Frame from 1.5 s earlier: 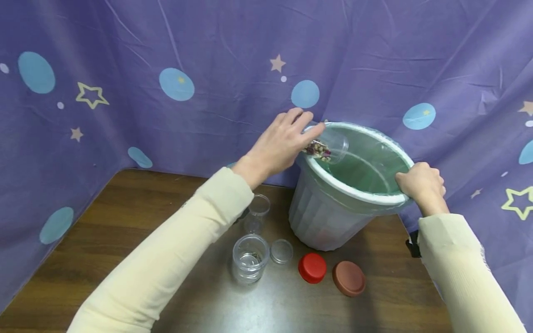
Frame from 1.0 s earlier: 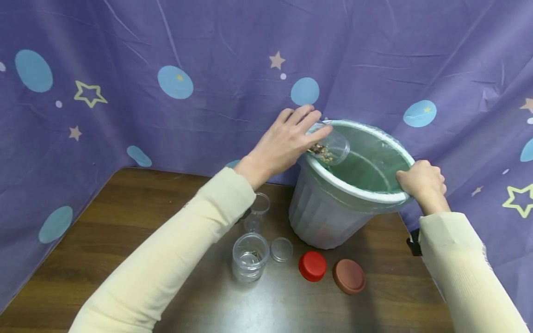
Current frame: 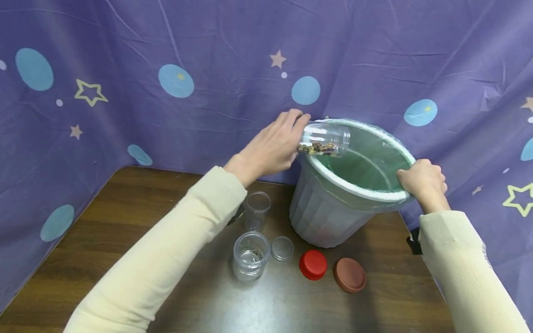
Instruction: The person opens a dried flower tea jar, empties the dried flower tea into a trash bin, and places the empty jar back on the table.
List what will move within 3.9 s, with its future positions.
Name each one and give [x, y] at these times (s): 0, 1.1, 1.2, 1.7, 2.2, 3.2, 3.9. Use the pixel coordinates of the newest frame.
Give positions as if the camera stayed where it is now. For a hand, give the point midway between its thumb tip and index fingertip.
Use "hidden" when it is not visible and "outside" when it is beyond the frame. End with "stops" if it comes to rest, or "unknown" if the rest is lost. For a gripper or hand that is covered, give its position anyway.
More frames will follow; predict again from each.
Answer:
left hand: [294, 131] [310, 131] [313, 131] [314, 130] [310, 132] [315, 116] [323, 118]

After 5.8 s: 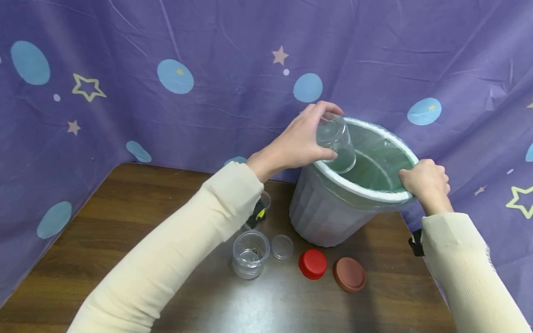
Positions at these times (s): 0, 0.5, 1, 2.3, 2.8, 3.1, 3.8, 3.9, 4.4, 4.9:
clear plastic tea jar: [336, 143] [330, 143] [325, 138] [325, 135] [315, 130] [302, 127] [271, 123] [266, 124] [246, 120] [233, 135]
left hand: [333, 134] [316, 133] [312, 137] [315, 137] [306, 133] [295, 131] [264, 125] [260, 124] [238, 122] [226, 135]

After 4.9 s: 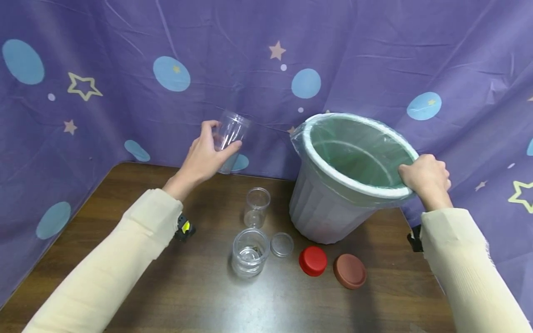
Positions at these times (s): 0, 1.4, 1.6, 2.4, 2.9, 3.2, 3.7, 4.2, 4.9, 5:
clear plastic tea jar: [231, 133] [224, 178] [221, 184] [217, 196] [220, 205] [221, 208] [224, 211] [221, 215] stops
left hand: [224, 133] [220, 174] [217, 180] [215, 188] [218, 200] [219, 204] [222, 209] [221, 216] stops

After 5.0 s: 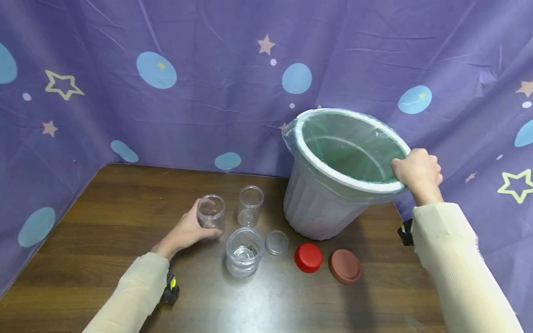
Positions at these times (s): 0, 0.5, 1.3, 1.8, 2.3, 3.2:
left hand: [211, 218] [211, 219] [210, 216] [200, 203] [200, 191] [201, 175]
right hand: [400, 164] [400, 164] [395, 162] [397, 156] [412, 152] [391, 157]

